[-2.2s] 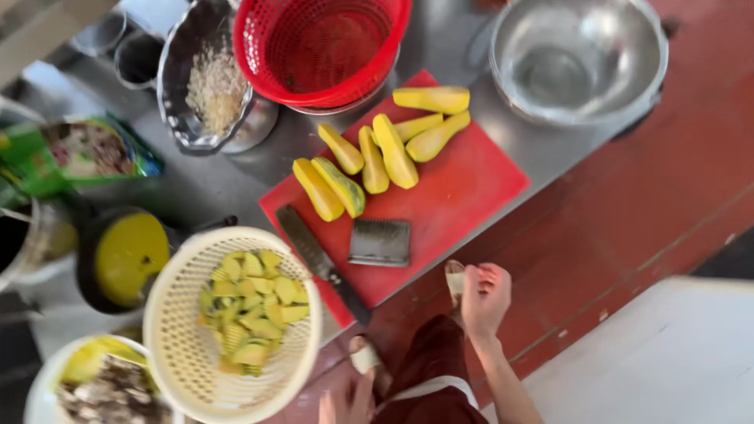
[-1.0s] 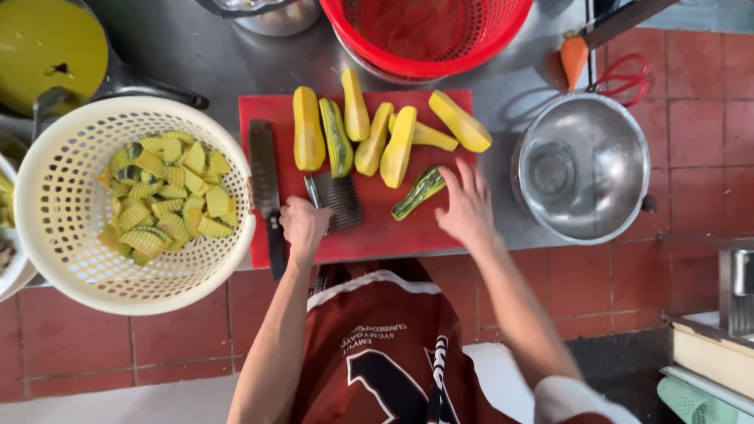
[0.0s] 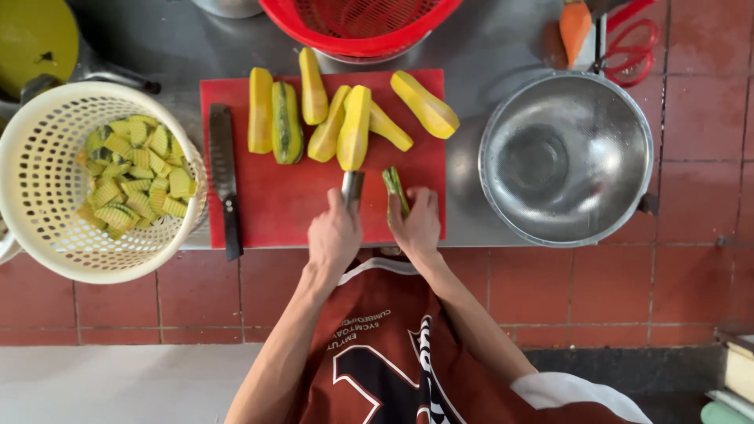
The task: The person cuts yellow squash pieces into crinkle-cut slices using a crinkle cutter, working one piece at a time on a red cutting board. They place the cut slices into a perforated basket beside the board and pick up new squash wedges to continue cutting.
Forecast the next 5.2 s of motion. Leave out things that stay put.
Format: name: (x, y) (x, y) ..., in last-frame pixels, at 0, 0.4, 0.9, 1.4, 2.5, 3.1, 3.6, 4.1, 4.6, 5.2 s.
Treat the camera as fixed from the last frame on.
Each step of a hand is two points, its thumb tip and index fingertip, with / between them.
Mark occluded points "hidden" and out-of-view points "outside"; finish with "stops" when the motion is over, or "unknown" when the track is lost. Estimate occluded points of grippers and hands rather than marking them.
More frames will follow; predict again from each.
metal crinkle cutter: (352, 187) (390, 165) (379, 167) (382, 168) (389, 172) (385, 173) (394, 180) (383, 174) (375, 177) (395, 188)
green-striped squash wedge: (396, 192) (399, 182) (395, 182) (397, 183) (402, 190) (399, 189) (403, 199) (400, 200) (404, 200) (409, 204)
left hand: (352, 204)/(340, 204) (388, 184)/(377, 180) (379, 186)/(370, 179) (382, 193)/(372, 180) (391, 190)/(378, 186) (389, 192)/(376, 187) (395, 195)/(379, 193) (385, 193)/(371, 191) (374, 189)/(358, 185) (391, 205)/(379, 199)
right hand: (390, 198)/(410, 198) (390, 175)/(401, 186) (394, 179)/(398, 185) (390, 181)/(397, 186) (393, 187)/(401, 194) (395, 191)/(399, 192) (394, 199)/(401, 201) (389, 208)/(401, 197) (389, 208)/(400, 202) (398, 200)/(404, 199)

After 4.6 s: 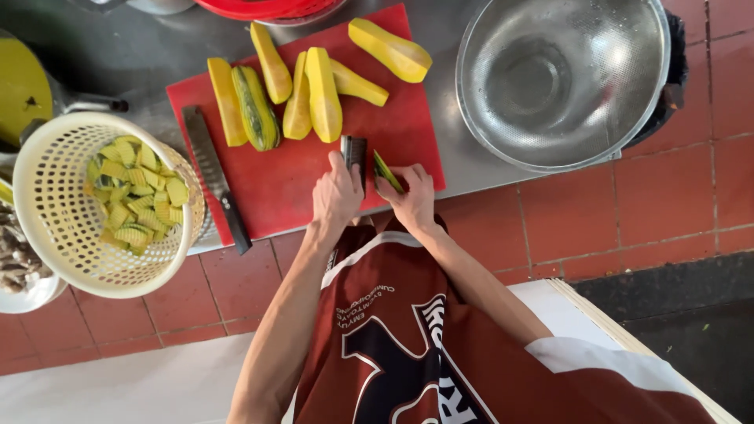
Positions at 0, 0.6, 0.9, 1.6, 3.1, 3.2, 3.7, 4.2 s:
metal crinkle cutter: (355, 154) (378, 161) (361, 156) (369, 163) (383, 168) (385, 166) (386, 170) (380, 170)
left hand: (358, 167)/(341, 167) (379, 180)/(365, 176) (368, 172)/(353, 174) (376, 177)/(362, 180) (388, 184)/(373, 184) (390, 182)/(375, 182) (392, 186)/(375, 188) (386, 184)/(372, 189)
right hand: (378, 183)/(387, 174) (384, 173)/(391, 171) (389, 181)/(397, 169) (387, 181)/(396, 172) (395, 180)/(402, 179) stops

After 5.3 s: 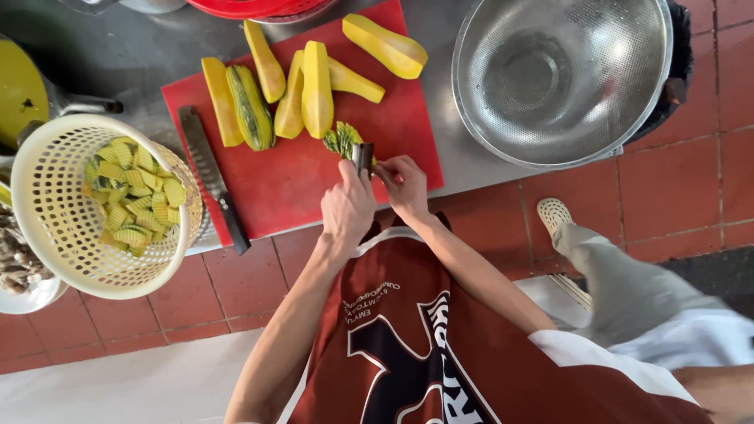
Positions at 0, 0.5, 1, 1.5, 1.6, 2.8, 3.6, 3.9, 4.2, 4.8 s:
metal crinkle cutter: (363, 159) (368, 151) (303, 182) (315, 175) (315, 176) (53, 294) (181, 290) (204, 271) (224, 237) (286, 143)
green-edged crinkle-cut squash slices: (342, 140) (342, 140) (325, 144) (318, 154) (317, 155) (41, 236) (41, 236) hidden hidden hidden
yellow squash wedge: (317, 90) (317, 90) (317, 90) (317, 90) (317, 90) (317, 90) (317, 90) (332, 117) (345, 152) (334, 157)
left hand: (367, 171)/(351, 174) (375, 169)/(361, 170) (292, 176)/(293, 184) (306, 172)/(307, 174) (308, 171)/(312, 173) (47, 294)/(43, 305) (170, 292)/(176, 295) (195, 270)/(197, 277) (214, 234)/(216, 242) (293, 156)/(282, 161)
right hand: (377, 168)/(380, 166) (379, 170)/(382, 166) (312, 167)/(346, 121) (321, 158)/(325, 135) (317, 161)/(321, 137) (252, 199)/(246, 172) (108, 187)/(116, 155) (300, 104)/(329, 86) (318, 134)/(332, 100) (321, 160)/(331, 151)

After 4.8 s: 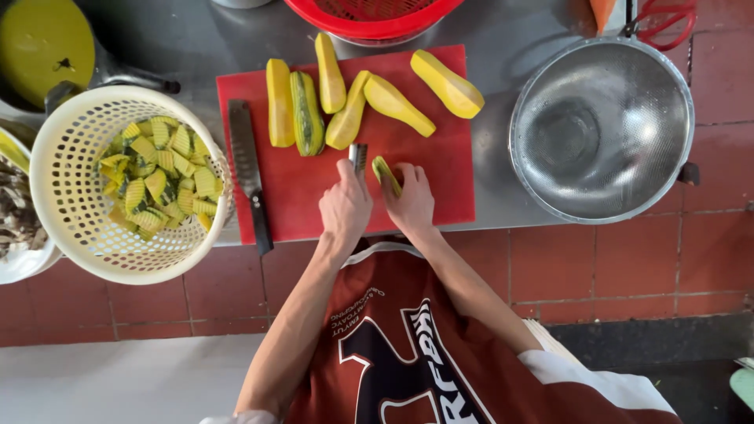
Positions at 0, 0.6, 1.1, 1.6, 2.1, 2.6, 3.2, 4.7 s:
metal crinkle cutter: (357, 158) (379, 158) (377, 153) (379, 160) (382, 166) (382, 174) (383, 171) (389, 178)
yellow squash wedge: (386, 177) (385, 174) (384, 171) (383, 176) (385, 184) (385, 191) (386, 185) (390, 192)
left hand: (362, 172)/(349, 174) (379, 176)/(369, 172) (383, 173)/(372, 171) (383, 174)/(370, 174) (388, 184)/(375, 181) (386, 187)/(373, 186) (386, 186)/(373, 184) (394, 192)/(381, 190)
right hand: (384, 179)/(394, 172) (384, 171)/(388, 174) (385, 169)/(391, 173) (385, 173)/(391, 175) (390, 176)/(397, 178) (390, 179)/(399, 185) (394, 179)/(401, 183) (397, 192)/(404, 193)

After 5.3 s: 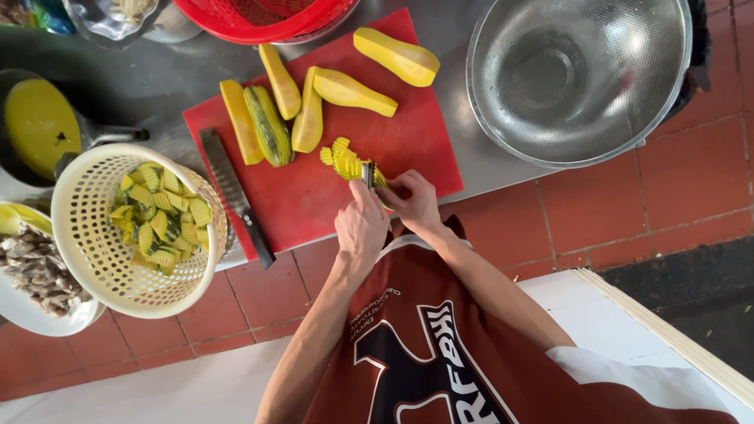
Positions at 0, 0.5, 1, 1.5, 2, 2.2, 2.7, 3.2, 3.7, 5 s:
left hand: (375, 191)/(362, 193) (360, 181)/(346, 181) (366, 181)/(353, 184) (370, 179)/(356, 181) (376, 183)/(364, 186) (371, 184)/(359, 187) (376, 182)/(364, 186) (382, 188)/(370, 189) (377, 195)/(364, 199) (382, 190)/(371, 195)

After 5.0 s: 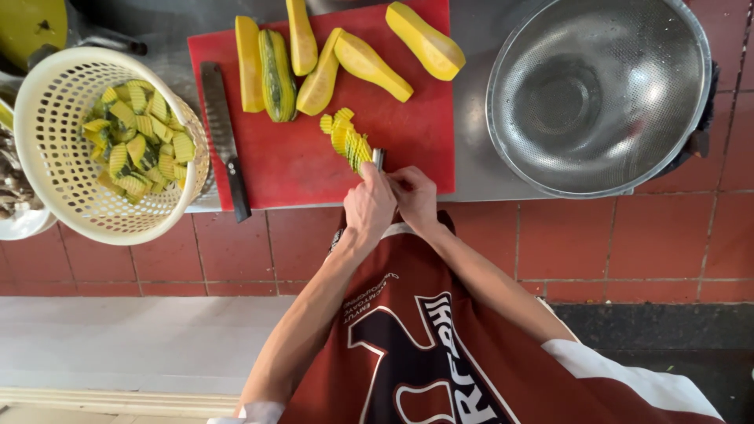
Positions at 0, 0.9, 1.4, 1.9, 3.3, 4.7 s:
metal crinkle cutter: (378, 159) (326, 152) (278, 151) (64, 221) (144, 240) (309, 118)
yellow crinkle-cut squash slices: (348, 138) (356, 134) (319, 112) (164, 162) stops
slim yellow squash wedge: (319, 75) (319, 75) (319, 75) (319, 75) (313, 109) (327, 138)
left hand: (382, 177)/(370, 180) (322, 138)/(319, 145) (270, 134)/(276, 131) (59, 216)/(52, 226) (130, 242)/(136, 240) (318, 138)/(305, 138)
right hand: (387, 181)/(390, 178) (333, 160)/(344, 112) (282, 145)/(279, 100) (287, 196)/(309, 154) (297, 129)/(327, 114) (328, 143)/(337, 144)

